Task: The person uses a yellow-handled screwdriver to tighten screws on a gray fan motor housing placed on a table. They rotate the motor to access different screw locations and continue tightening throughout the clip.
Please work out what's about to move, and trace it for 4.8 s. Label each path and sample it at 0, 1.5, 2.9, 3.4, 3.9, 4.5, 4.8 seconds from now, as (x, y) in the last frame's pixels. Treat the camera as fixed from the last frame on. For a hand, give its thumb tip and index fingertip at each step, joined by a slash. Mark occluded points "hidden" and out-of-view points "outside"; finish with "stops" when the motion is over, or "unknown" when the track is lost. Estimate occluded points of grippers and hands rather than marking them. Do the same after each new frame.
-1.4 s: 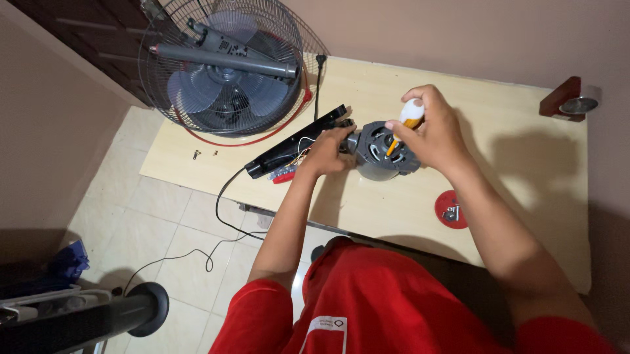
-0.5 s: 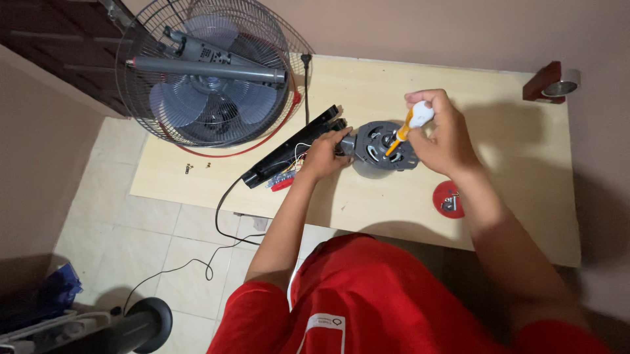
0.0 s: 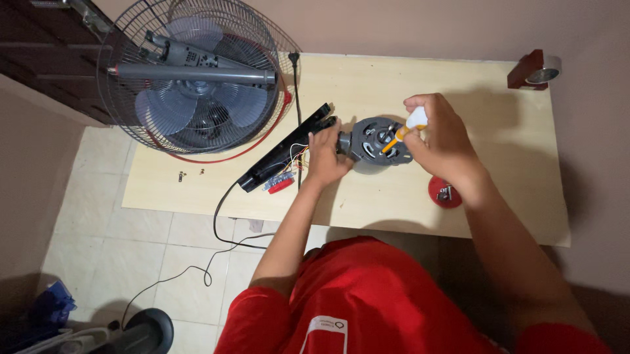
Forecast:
yellow and white screwdriver: (405, 131) (409, 162) (402, 221) (383, 191) (375, 166) (380, 139) (363, 152)
gray fan motor housing: (376, 145) (381, 149) (369, 160) (350, 114) (330, 90) (333, 93) (338, 100)
left hand: (350, 159)/(337, 120) (365, 135)/(376, 143) (359, 169)/(353, 158) (344, 134)/(332, 121) (330, 112)/(313, 100) (339, 121)/(317, 106) (352, 132)/(303, 107)
right hand: (408, 129)/(410, 104) (415, 166)/(418, 149) (407, 240)/(413, 221) (389, 205)/(386, 201) (377, 174)/(378, 169) (376, 143)/(371, 144) (367, 128)/(358, 126)

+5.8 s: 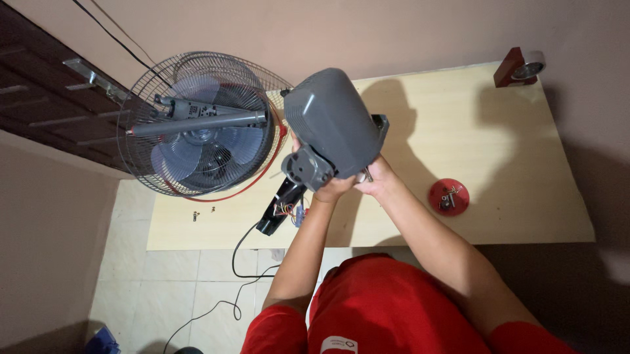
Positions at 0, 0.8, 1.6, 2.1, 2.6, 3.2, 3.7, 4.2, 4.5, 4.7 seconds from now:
yellow and white screwdriver: hidden (403, 165) (416, 177) (414, 170) (420, 170) (439, 174) (410, 173) (393, 166) (390, 163) (388, 160)
gray fan motor housing: (334, 125) (355, 147) (371, 175) (371, 166) stops
left hand: (361, 161)/(320, 129) (342, 158)/(334, 151) (353, 169)/(358, 172) (356, 160)/(361, 166) (368, 182)/(332, 162) (373, 180)/(361, 159) (376, 183)/(364, 175) stops
right hand: (357, 139)/(341, 140) (384, 172)/(389, 169) (395, 186)/(402, 184) (393, 175)/(400, 176) (403, 179)/(405, 177) (456, 184)/(462, 173) (421, 179)/(427, 162) (396, 170)/(402, 153) (393, 166)/(399, 147) (386, 160)/(396, 139)

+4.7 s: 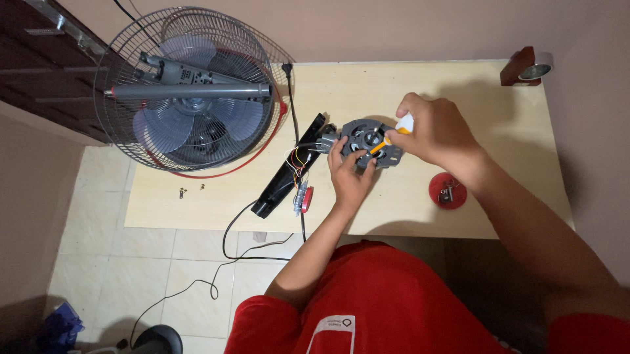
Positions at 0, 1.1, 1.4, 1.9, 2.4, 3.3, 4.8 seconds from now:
yellow and white screwdriver: (393, 137) (375, 119) (376, 114) (375, 112) (373, 112) (376, 115) (377, 117)
left hand: (373, 162)/(365, 153) (379, 135)/(374, 121) (372, 129)/(377, 117) (373, 129)/(379, 115) (382, 133)/(376, 113) (372, 135)/(382, 117) (374, 138)/(372, 126)
right hand: (390, 137)/(403, 115) (368, 115)/(381, 90) (375, 113)/(372, 83) (375, 114)/(372, 81) (366, 116)/(375, 79) (372, 122)/(365, 84) (372, 127)/(365, 89)

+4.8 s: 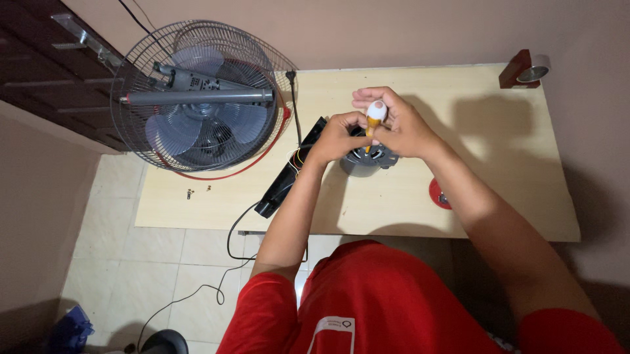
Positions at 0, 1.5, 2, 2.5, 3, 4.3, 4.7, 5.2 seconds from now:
yellow and white screwdriver: (374, 121) (378, 117) (389, 117) (392, 118) (392, 115) (390, 123) (384, 131) (375, 129)
left hand: (373, 142)/(371, 130) (380, 138)/(375, 121) (385, 138)/(383, 117) (387, 139)/(388, 119) (387, 135)/(384, 125) (393, 170)/(353, 130) (378, 179)/(354, 127) (371, 175)/(348, 121)
right hand: (368, 129)/(361, 93) (370, 123)/(362, 103) (381, 124)/(378, 107) (378, 122)/(383, 105) (375, 117)/(396, 95) (377, 105)/(397, 101) (391, 139)/(379, 125) (368, 123)/(381, 111)

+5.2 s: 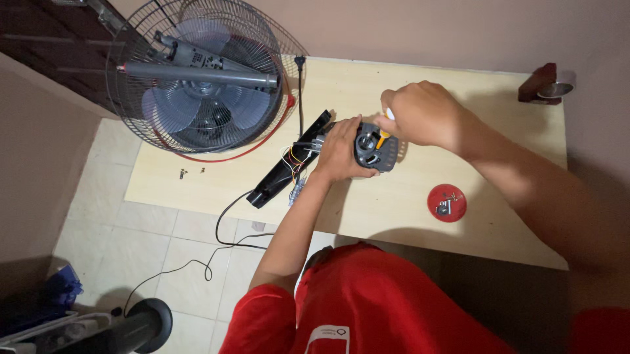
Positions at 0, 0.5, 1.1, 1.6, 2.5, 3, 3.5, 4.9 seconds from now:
right hand: (380, 122)/(394, 110) (374, 127)/(390, 100) (384, 118)/(393, 92) (381, 121)/(383, 99) (388, 129)/(390, 104) (386, 130)/(389, 100) (392, 129)/(392, 103) (393, 119)/(399, 94)

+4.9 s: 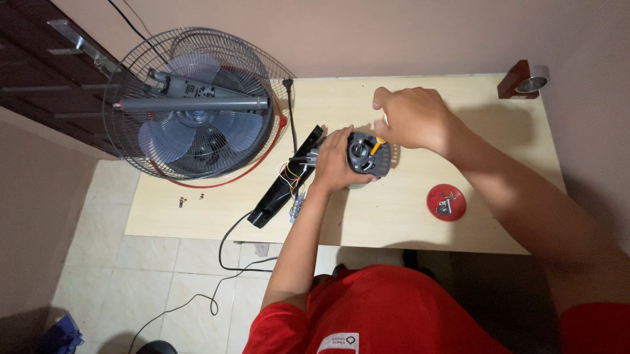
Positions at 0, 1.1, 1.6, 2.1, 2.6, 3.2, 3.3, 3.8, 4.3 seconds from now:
yellow and white screwdriver: (382, 136) (397, 164) (399, 231) (390, 234) (389, 230) (387, 227) stops
left hand: (375, 181)/(349, 126) (373, 177)/(357, 128) (375, 192)/(371, 168) (369, 196)/(371, 173) (368, 198)/(367, 174) (371, 233)/(359, 217) (382, 233)/(375, 223) (388, 217)/(386, 219) (390, 228)/(384, 226)
right hand: (379, 128)/(382, 105) (399, 172)/(404, 158) (395, 247)/(396, 236) (385, 252)/(386, 243) (385, 247)/(386, 239) (390, 240)/(382, 235) (387, 242)/(382, 235) (387, 239)/(388, 236) (383, 255)/(389, 245)

